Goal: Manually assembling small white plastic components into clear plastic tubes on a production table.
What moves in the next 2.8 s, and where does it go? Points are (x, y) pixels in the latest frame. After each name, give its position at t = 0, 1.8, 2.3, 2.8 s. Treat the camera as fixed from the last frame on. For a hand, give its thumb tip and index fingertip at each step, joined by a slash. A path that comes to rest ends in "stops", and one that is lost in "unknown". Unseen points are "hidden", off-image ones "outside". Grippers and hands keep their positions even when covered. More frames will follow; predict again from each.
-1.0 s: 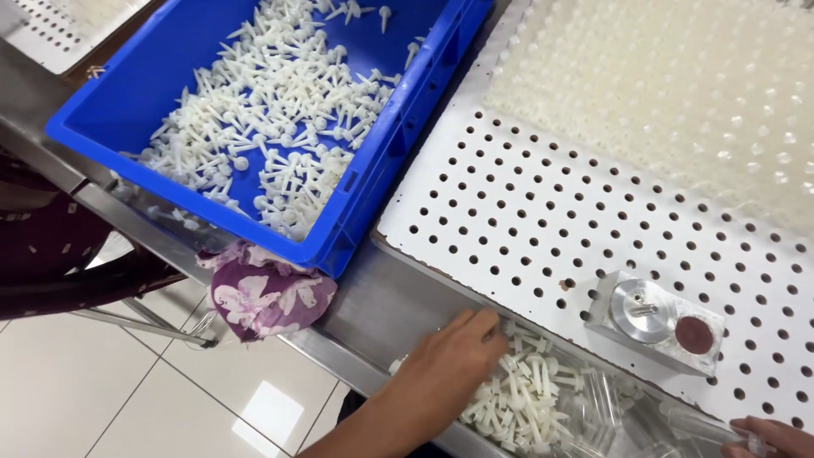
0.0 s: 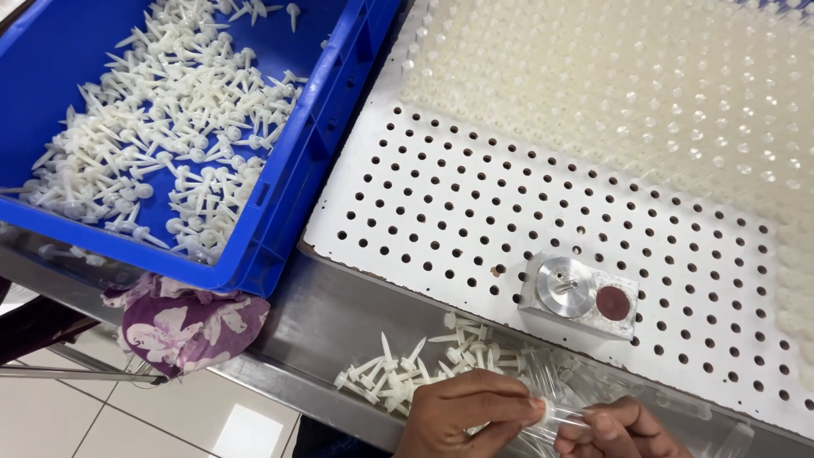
left hand: (534, 423)/(540, 413) (365, 365)/(364, 350) (378, 348)/(380, 330) (439, 369)/(442, 353)

